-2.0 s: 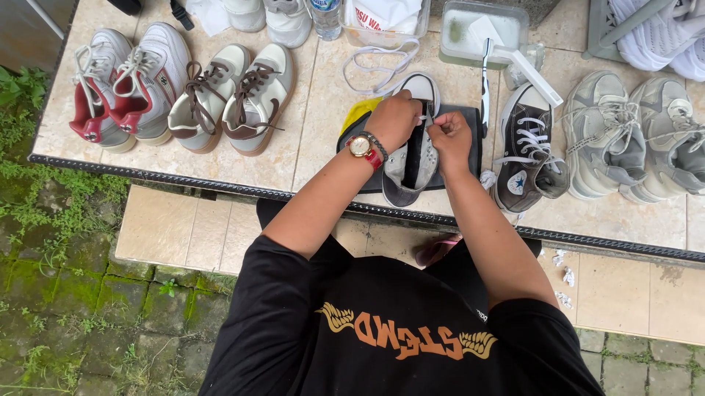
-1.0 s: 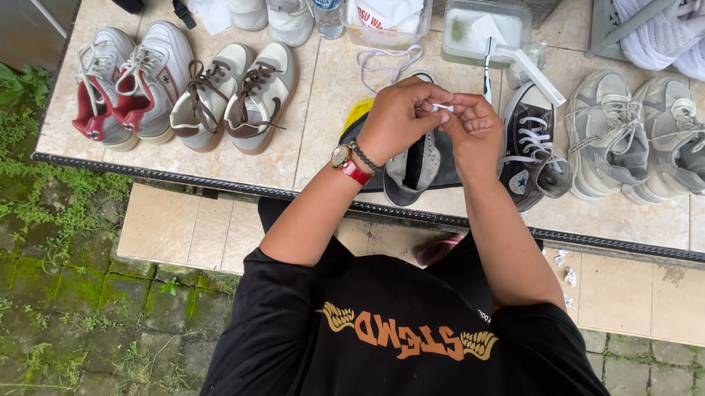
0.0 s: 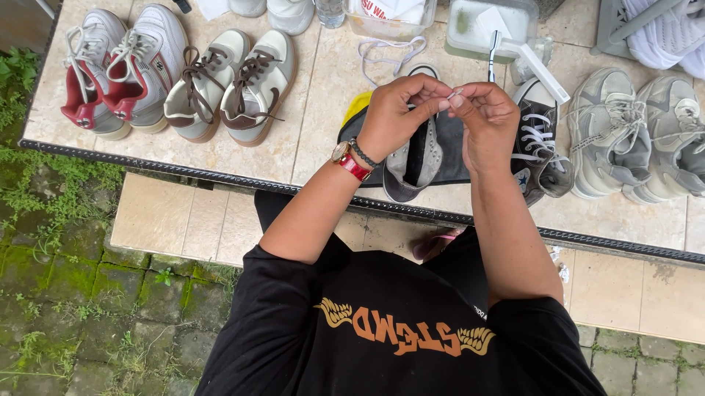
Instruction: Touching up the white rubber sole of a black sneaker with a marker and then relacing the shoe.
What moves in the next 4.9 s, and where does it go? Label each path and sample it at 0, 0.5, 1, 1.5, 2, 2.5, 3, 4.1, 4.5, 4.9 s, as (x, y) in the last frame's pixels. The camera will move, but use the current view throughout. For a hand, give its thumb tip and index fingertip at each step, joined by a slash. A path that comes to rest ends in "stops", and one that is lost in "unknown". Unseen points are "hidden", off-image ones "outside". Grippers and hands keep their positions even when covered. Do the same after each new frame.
white shoelace: (391, 56) (391, 56) (393, 53) (400, 58) (445, 52) (392, 77) (393, 81) (414, 102) (415, 102) (423, 106)
left hand: (449, 102)/(448, 92) (442, 87)/(448, 83) (453, 93)/(461, 89) (475, 99)/(481, 95) (434, 37)/(444, 19) (430, 118)/(405, 96) (427, 113)/(419, 110) (423, 86)/(418, 108) (422, 118)/(411, 80) (407, 111)/(409, 115)
right hand: (454, 93)/(459, 93) (451, 93)/(460, 82) (442, 95)/(441, 96) (432, 93)/(436, 89) (423, 84)/(430, 76) (422, 80)/(431, 74) (420, 80)/(429, 77) (425, 83)/(432, 77) stops

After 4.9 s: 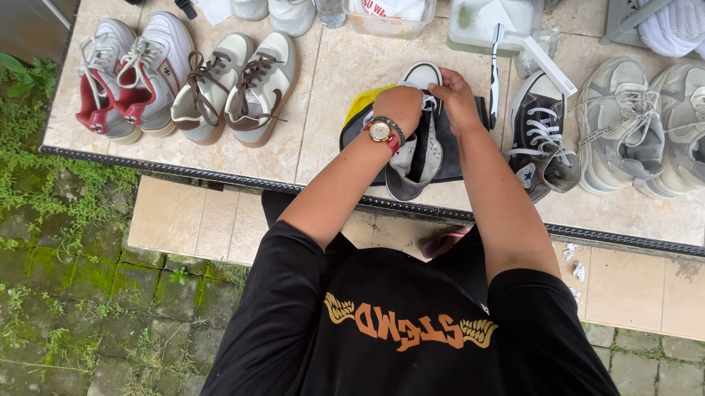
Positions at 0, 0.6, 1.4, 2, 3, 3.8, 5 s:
white shoelace: (425, 103) (429, 112) (405, 103) (404, 108) (408, 110) (411, 111) (424, 112)
left hand: (409, 109)/(412, 113) (430, 120)/(431, 114) (410, 115)/(404, 117) (398, 114)/(397, 117) (419, 120)/(404, 113) (419, 122)/(405, 118) (428, 118)/(425, 111)
right hand: (429, 85)/(432, 69) (423, 76)/(431, 73) (422, 116)/(424, 107) (437, 100)/(434, 93) (427, 103)/(427, 101) (436, 107)/(432, 101) (438, 106)/(439, 109)

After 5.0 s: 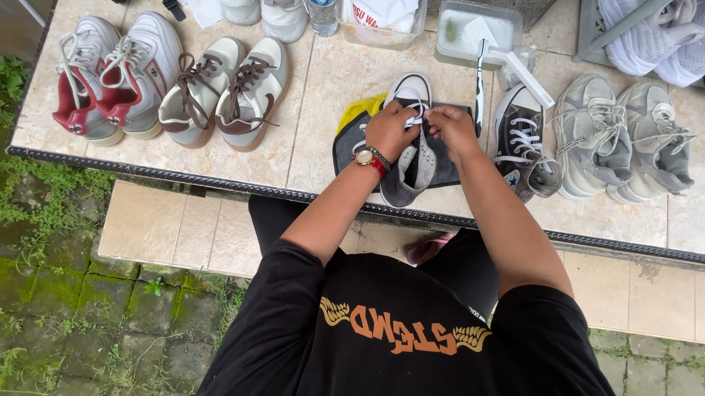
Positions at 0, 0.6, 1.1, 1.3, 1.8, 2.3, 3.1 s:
white shoelace: (414, 117) (415, 115) (414, 113) (407, 116) (397, 124) (391, 131) (409, 93)
left hand: (418, 123)/(415, 116) (418, 122)/(415, 116) (418, 119)/(413, 117) (416, 124)/(407, 118) (412, 129)/(403, 132) (412, 135)/(408, 134) (422, 98)/(424, 97)
right hand: (427, 111)/(428, 114) (425, 111)/(426, 115) (434, 103)/(431, 103) (425, 90)/(430, 85) (414, 82)/(420, 92) (413, 82)/(421, 92) (411, 117)/(413, 113)

